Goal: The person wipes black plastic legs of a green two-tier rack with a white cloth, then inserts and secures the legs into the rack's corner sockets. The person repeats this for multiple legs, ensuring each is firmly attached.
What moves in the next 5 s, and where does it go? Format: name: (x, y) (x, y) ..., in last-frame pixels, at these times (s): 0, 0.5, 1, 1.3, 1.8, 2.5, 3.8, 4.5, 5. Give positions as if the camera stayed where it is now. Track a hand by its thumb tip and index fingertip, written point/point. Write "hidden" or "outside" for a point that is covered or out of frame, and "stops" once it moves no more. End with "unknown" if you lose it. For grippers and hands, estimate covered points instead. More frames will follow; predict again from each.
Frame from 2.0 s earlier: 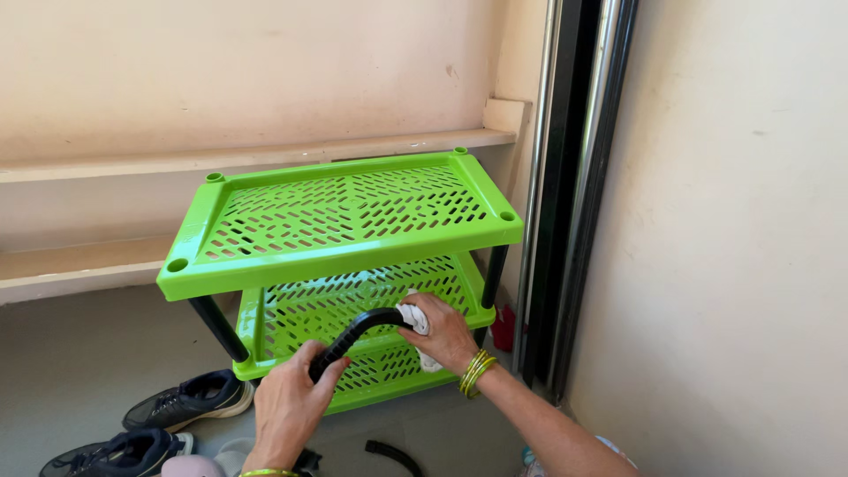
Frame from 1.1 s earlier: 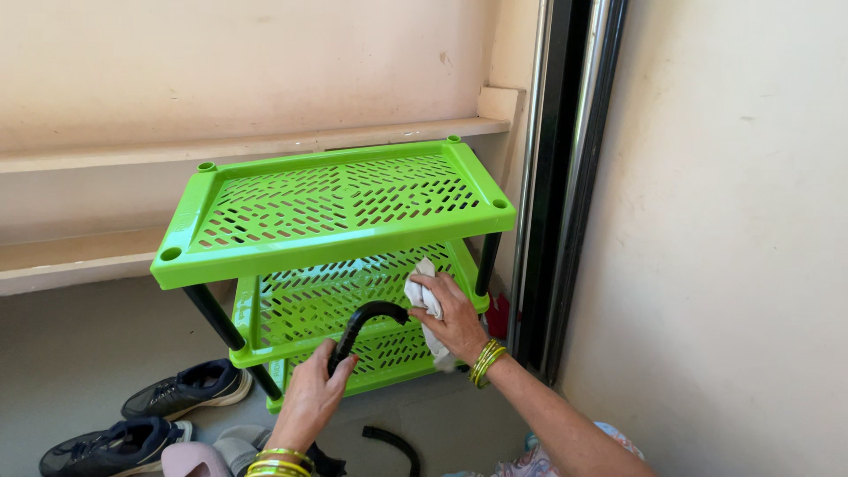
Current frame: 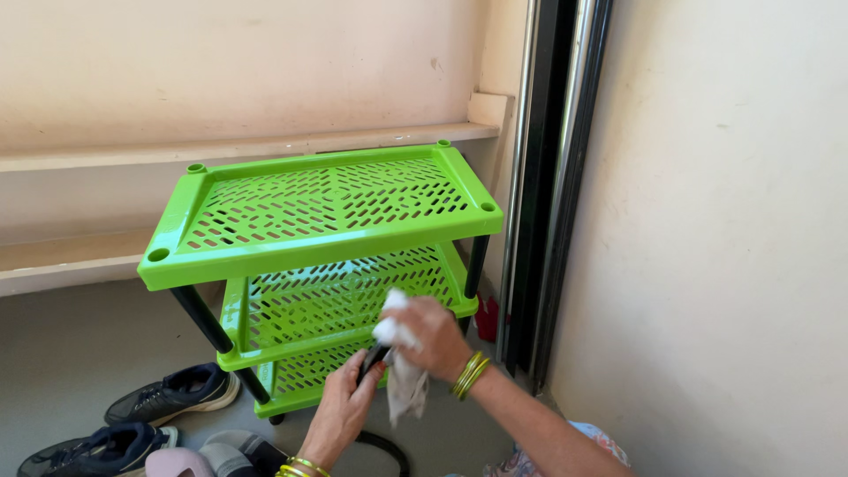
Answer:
black curved plastic handle: (379, 351) (386, 302) (388, 347) (383, 335) (347, 318) (359, 318) (375, 343) (356, 335) (325, 324)
white cloth: (401, 352) (458, 320) (390, 353) (429, 324) (445, 344) (398, 372) (430, 298) (376, 353) (383, 408)
left hand: (376, 373)/(371, 376) (346, 355)/(347, 355) (368, 351)/(388, 371) (353, 350)/(381, 357) (308, 334)/(343, 342) (370, 355)/(364, 340) (353, 360)/(365, 353) (352, 337)/(367, 331) (318, 329)/(333, 325)
right hand: (388, 340)/(387, 317) (446, 282)/(443, 273) (374, 373)/(370, 341) (437, 286)/(434, 269) (485, 266)/(471, 270) (402, 354)/(406, 313) (437, 311)/(433, 284) (394, 370)/(375, 333) (405, 419)/(376, 403)

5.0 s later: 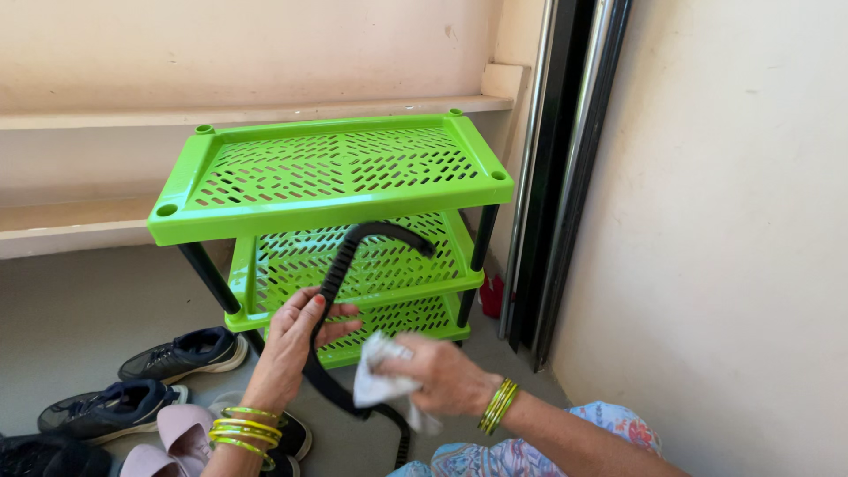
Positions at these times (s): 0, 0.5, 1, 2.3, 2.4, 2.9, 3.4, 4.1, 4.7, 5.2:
black curved plastic handle: (327, 291) (363, 343) (343, 368) (332, 403) (324, 405) (334, 389) (338, 344) (350, 307) (386, 359) (368, 321)
white cloth: (384, 375) (426, 333) (377, 406) (417, 319) (419, 319) (390, 312) (365, 390) (378, 378) (408, 347) (465, 297)
left hand: (319, 296)/(334, 293) (362, 356)/(364, 340) (323, 333)/(306, 305) (370, 350)/(383, 339) (365, 348)/(380, 337) (368, 333)/(375, 316) (334, 292)/(331, 270) (349, 301)/(362, 294) (398, 361)/(396, 364) (363, 334)/(380, 333)
right hand: (405, 387)/(377, 370) (427, 345)/(410, 307) (396, 424)/(375, 405) (408, 316)/(402, 293) (410, 319)/(404, 294) (402, 329)/(386, 302) (360, 422)/(360, 370) (381, 408)/(363, 367) (419, 361)/(394, 333) (457, 295)/(452, 261)

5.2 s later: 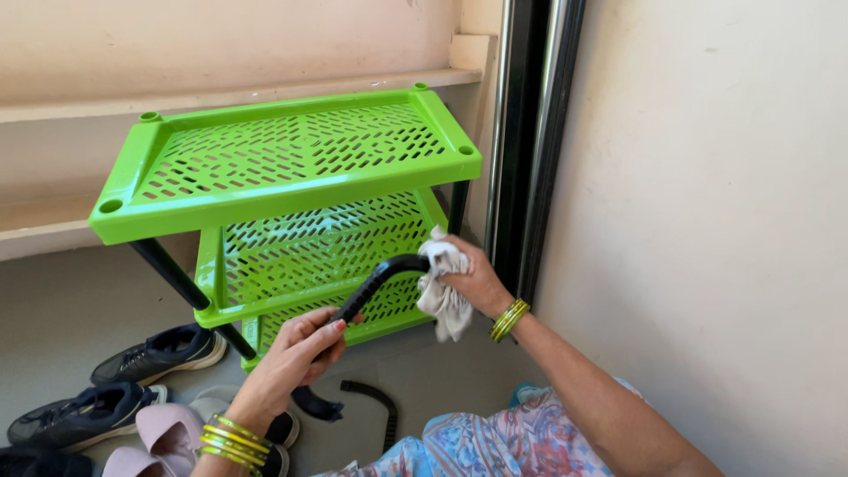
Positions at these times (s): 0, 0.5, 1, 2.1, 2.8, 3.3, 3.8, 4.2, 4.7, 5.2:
black curved plastic handle: (347, 311) (327, 287) (337, 280) (328, 303) (339, 304) (327, 280) (308, 282) (340, 286) (324, 288) (320, 303)
white cloth: (444, 281) (360, 341) (427, 291) (422, 297) (426, 293) (399, 292) (353, 390) (348, 370) (381, 336) (421, 304)
left hand: (341, 325)/(360, 322) (339, 300)/(340, 288) (306, 305)/(293, 277) (322, 316)/(311, 305) (324, 314)/(313, 308) (322, 285)/(330, 281) (305, 285)/(311, 284) (338, 290)/(346, 288) (317, 297)/(328, 296) (304, 314)/(315, 309)
right hand: (436, 279)/(429, 247) (351, 376)/(350, 315) (423, 294)/(416, 259) (406, 298)/(400, 272) (411, 293)/(406, 265) (399, 305)/(388, 271) (362, 403)/(341, 377) (354, 383)/(334, 350) (381, 348)/(368, 314) (419, 280)/(413, 255)

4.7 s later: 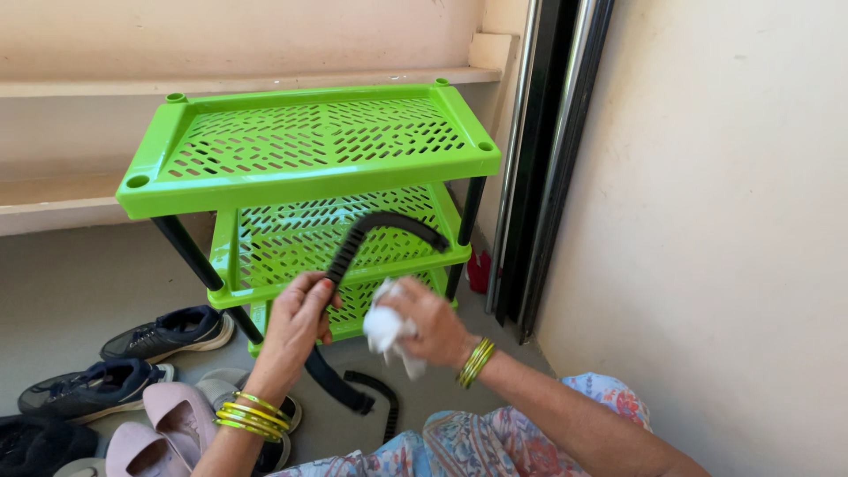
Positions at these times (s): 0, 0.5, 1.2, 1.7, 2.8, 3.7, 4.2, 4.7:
black curved plastic handle: (334, 276) (329, 290) (338, 292) (346, 331) (355, 362) (370, 299) (374, 317) (366, 322)
white cloth: (388, 326) (430, 296) (446, 293) (405, 353) (393, 328) (440, 282) (406, 306) (394, 305)
left hand: (326, 284)/(337, 283) (314, 300)/(324, 296) (324, 300)/(334, 293) (308, 283)/(295, 266) (389, 355)/(399, 321) (362, 330)/(358, 318) (385, 329)/(376, 315) (379, 332)/(379, 319)
right hand: (388, 338)/(376, 303) (429, 272)/(423, 247) (431, 286)/(425, 253) (399, 367)/(381, 334) (399, 330)/(379, 302) (436, 266)/(431, 242) (400, 299)/(399, 275) (395, 317)/(388, 285)

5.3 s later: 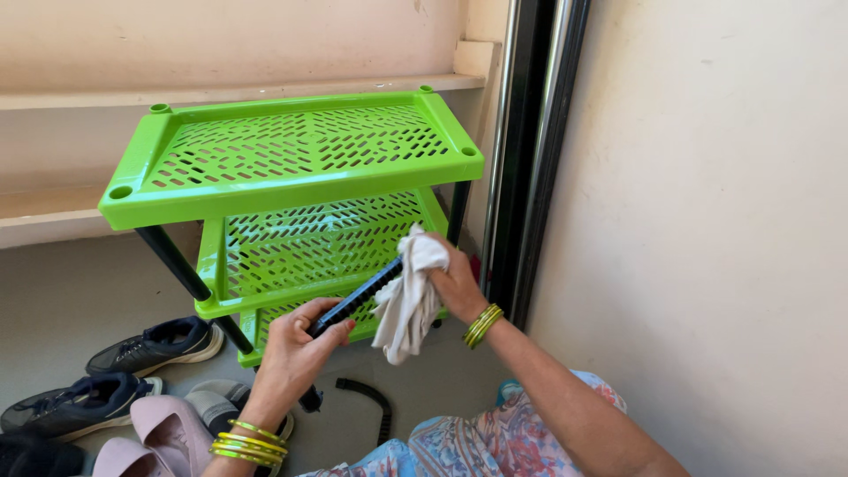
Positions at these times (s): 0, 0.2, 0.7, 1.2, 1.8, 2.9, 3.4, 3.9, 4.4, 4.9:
black curved plastic handle: (355, 299) (354, 300) (333, 290) (352, 300) (332, 286) (354, 323) (320, 298) (306, 300) (333, 315) (350, 335)
white cloth: (412, 291) (422, 282) (427, 284) (418, 291) (413, 284) (401, 312) (412, 298) (416, 316) (417, 319) (421, 337)
left hand: (346, 323)/(345, 309) (346, 325)/(347, 311) (324, 318)/(325, 302) (339, 326)/(341, 312) (329, 301)/(332, 284) (348, 337)/(326, 323) (319, 316)/(293, 310) (306, 319)/(280, 310) (328, 336)/(306, 325) (344, 359)/(320, 343)
right hand: (418, 260)/(410, 242) (421, 272)/(409, 244) (421, 263)/(416, 240) (409, 275)/(404, 253) (414, 277)/(409, 247) (400, 322)/(378, 293) (395, 290)/(401, 265) (400, 298)/(393, 281) (397, 303)/(393, 279) (398, 326)/(393, 302)

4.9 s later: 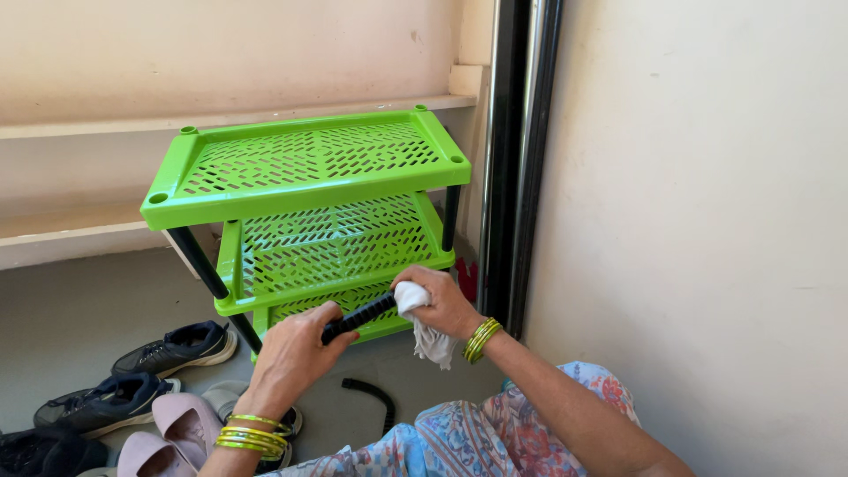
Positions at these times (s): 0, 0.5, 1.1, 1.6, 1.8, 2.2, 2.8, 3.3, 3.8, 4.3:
black curved plastic handle: (360, 315) (323, 306) (388, 324) (430, 272) (428, 275) (430, 260) (453, 208) (413, 241) (364, 272) (336, 245)
white cloth: (423, 318) (437, 345) hidden hidden hidden hidden hidden hidden hidden (437, 410)
green plastic tiered rack: (322, 217) (322, 217) (322, 217) (322, 217) (325, 219) (329, 225) (328, 235) (333, 228) stops
left hand: (355, 335)/(335, 322) (321, 328)/(298, 317) (368, 345)/(349, 322) (215, 249)/(156, 235) (205, 245)/(190, 252) (213, 261)/(197, 268) (261, 306)/(196, 296) (313, 278)/(321, 271) (326, 269)/(337, 268) (314, 256)/(318, 252)
right hand: (402, 309)/(398, 287) (414, 316)/(409, 290) (420, 332)/(410, 319) (473, 284)/(464, 273) (469, 281)/(460, 273) (472, 269)/(463, 254) (495, 232)/(488, 218) (477, 265)/(465, 246) (421, 304)/(412, 282) (429, 438)/(422, 421)

